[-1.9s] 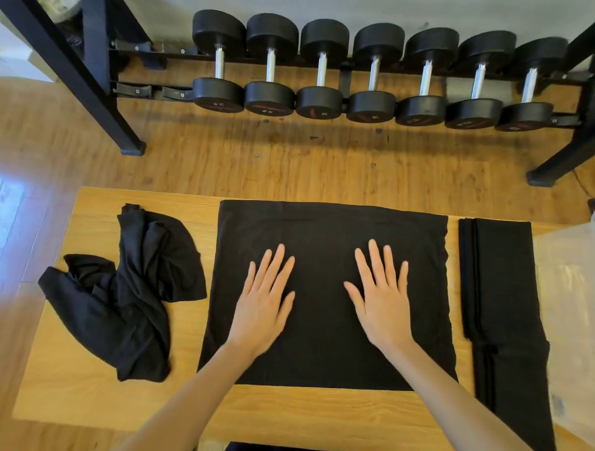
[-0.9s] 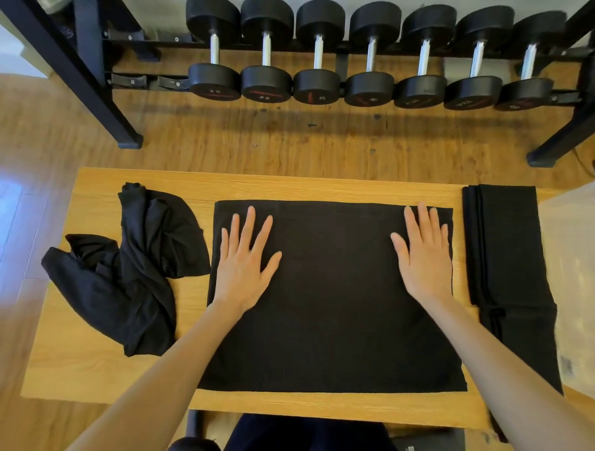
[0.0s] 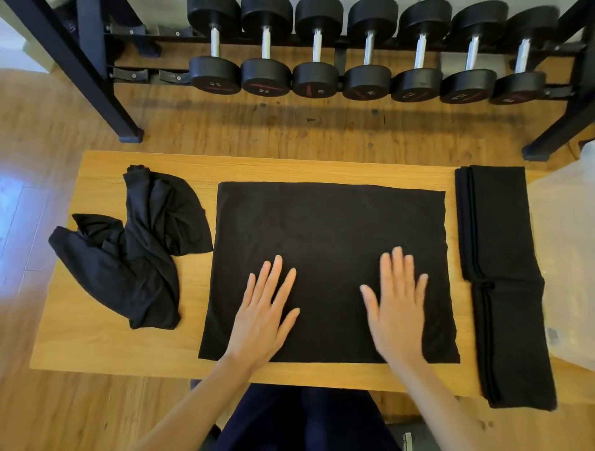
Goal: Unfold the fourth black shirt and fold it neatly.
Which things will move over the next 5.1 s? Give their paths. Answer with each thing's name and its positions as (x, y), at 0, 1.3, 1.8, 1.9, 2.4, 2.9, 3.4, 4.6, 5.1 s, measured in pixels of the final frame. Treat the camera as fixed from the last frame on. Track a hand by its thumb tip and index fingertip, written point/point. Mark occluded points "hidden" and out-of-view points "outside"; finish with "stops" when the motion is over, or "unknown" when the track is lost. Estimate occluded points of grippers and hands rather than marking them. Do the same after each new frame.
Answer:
black shirt: (330, 270) (326, 283) (325, 282) (325, 281) (325, 280) (331, 245) (334, 240) (330, 234) (333, 231)
left hand: (295, 307)/(289, 269) (233, 363)/(223, 318) (206, 366)/(208, 353) (202, 365)/(208, 354) (201, 334)/(205, 337) (208, 238)/(215, 234) (240, 240)/(243, 239) (340, 286)/(338, 275) (349, 293)/(338, 275)
right hand: (367, 284)/(388, 256) (409, 373)/(430, 338) (441, 381)/(435, 363) (448, 382)/(439, 362) (447, 341)/(443, 341) (455, 249)/(450, 242) (429, 263)/(429, 251) (348, 281)/(348, 263) (351, 284)/(358, 269)

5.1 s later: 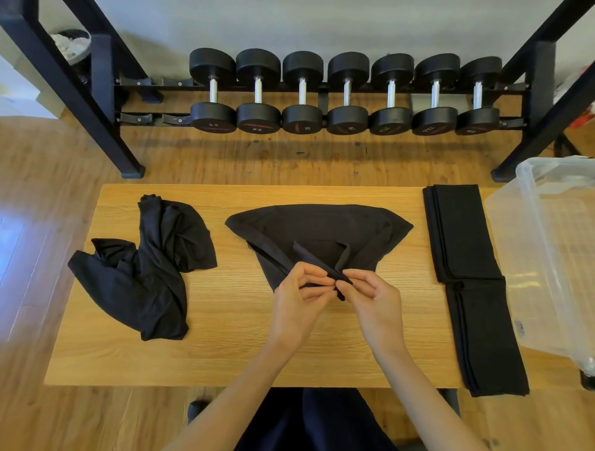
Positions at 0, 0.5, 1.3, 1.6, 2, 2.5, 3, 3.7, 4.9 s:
black shirt: (320, 239) (334, 249) (335, 249) (329, 248) (326, 239) (317, 200) (335, 236) (337, 356) (327, 268)
left hand: (336, 290)/(326, 276) (318, 239)/(319, 233) (313, 243)/(317, 240) (302, 216)/(307, 217) (273, 171)/(284, 171) (241, 89)/(253, 102) (243, 184)/(251, 159) (223, 331)/(234, 304) (278, 191)/(278, 193)
right hand: (337, 283)/(342, 270) (346, 302)/(350, 290) (351, 304)/(353, 289) (355, 307)/(359, 294) (371, 285)/(375, 270) (433, 216)/(448, 184) (462, 219)/(460, 203) (474, 316)/(466, 311) (365, 188)/(360, 189)

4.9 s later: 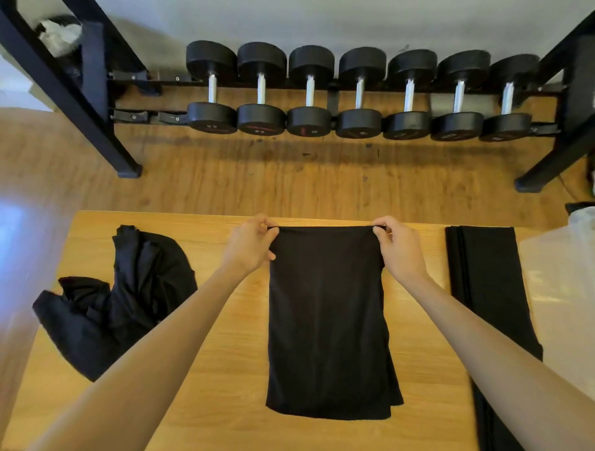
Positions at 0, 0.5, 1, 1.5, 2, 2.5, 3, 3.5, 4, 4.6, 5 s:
black shirt: (328, 321) (326, 315) (328, 315) (341, 318) (346, 322) (333, 312) (329, 312) (327, 315) (326, 320) stops
left hand: (274, 228)/(274, 229) (281, 233)/(284, 222) (304, 263)/(304, 232) (327, 329)/(333, 295) (348, 338)/(342, 291) (322, 338)/(315, 294) (271, 416)/(270, 380) (277, 401)/(279, 390) (272, 415)/(260, 389) (269, 416)/(259, 392) (279, 398)/(289, 365)
right hand: (377, 227)/(371, 227) (366, 241)/(363, 226) (356, 245)/(359, 221) (378, 331)/(382, 337) (392, 328)/(396, 325) (361, 316)/(380, 286) (331, 375)/(326, 344) (323, 385)/(317, 360) (285, 401)/(283, 395) (283, 410)/(281, 410) (329, 415)/(332, 377)

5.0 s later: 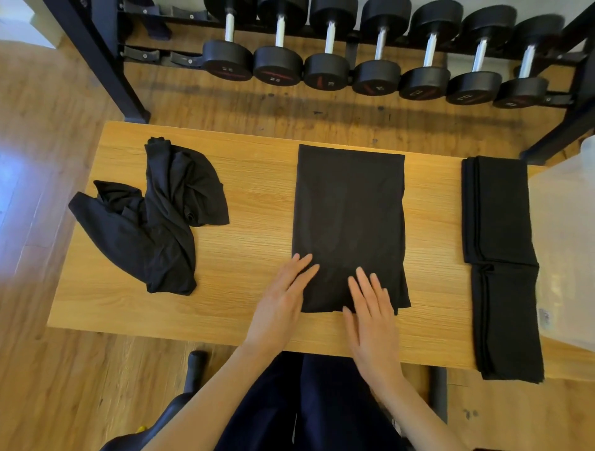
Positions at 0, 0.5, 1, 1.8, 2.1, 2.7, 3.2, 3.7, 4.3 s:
left hand: (301, 293)/(313, 265) (320, 305)/(312, 267) (315, 313)/(320, 277) (327, 284)/(322, 242) (331, 264)/(324, 230) (334, 231)/(332, 202) (332, 207)/(322, 174) (300, 292)/(310, 262) (299, 289)/(301, 285)
right hand: (347, 307)/(351, 278) (387, 300)/(396, 304) (400, 304)/(410, 303) (413, 273)/(416, 278) (357, 257)/(363, 233) (368, 229)/(381, 206) (367, 211)/(384, 187) (367, 283)/(375, 256) (333, 303)/(341, 272)

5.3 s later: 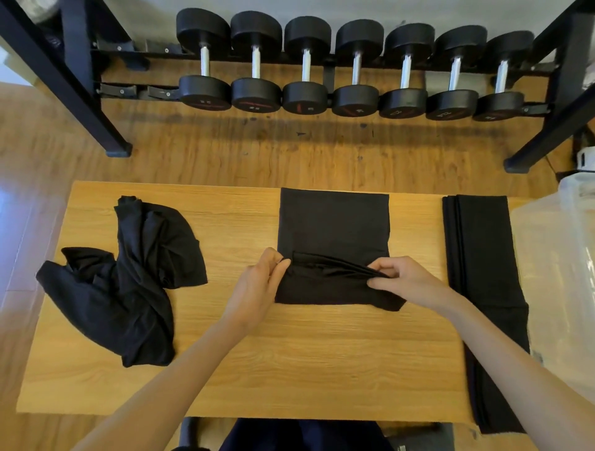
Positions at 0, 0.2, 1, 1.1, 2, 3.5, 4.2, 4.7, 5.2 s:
black shirt: (334, 247) (335, 243) (336, 242) (336, 243) (338, 243) (339, 245) (338, 247) (340, 247) (341, 274)
left hand: (287, 263)/(283, 273) (285, 251)/(284, 261) (283, 245)/(282, 270) (285, 246)/(282, 269) (284, 245)/(287, 263) (293, 213)/(282, 188) (291, 199)/(287, 189) (290, 199)/(287, 196) (290, 278)/(293, 275)
right hand: (365, 282)/(359, 279) (361, 262)/(357, 264) (377, 247)/(383, 268) (378, 248)/(384, 259) (393, 252)/(399, 259) (381, 207)/(386, 192) (371, 197)/(377, 197) (383, 202)/(383, 199) (392, 270)/(389, 262)

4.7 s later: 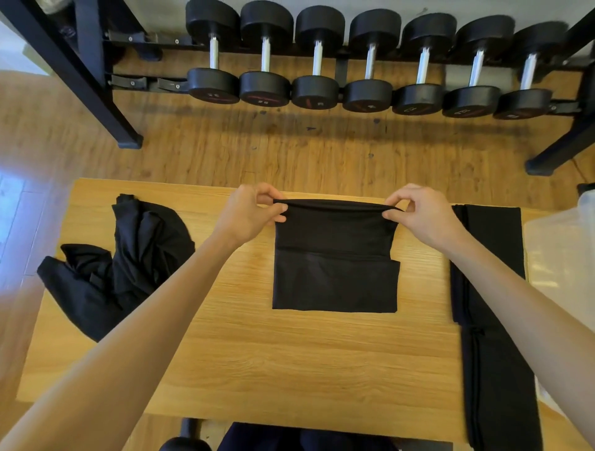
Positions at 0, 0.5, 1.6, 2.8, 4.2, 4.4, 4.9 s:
black shirt: (336, 257) (334, 286) (332, 286) (336, 283) (387, 293) (447, 271) (516, 269)
left hand: (285, 205)/(283, 202) (281, 288)/(283, 285) (274, 300)/(277, 295) (313, 297)/(305, 259) (351, 256)/(350, 247) (421, 217)/(415, 212) (520, 211)/(520, 199)
right hand: (384, 211)/(384, 207) (388, 284)/(385, 275) (383, 297)/(382, 299) (337, 299)/(360, 268) (434, 304)/(435, 296) (485, 303)/(491, 300) (521, 314)/(536, 310)

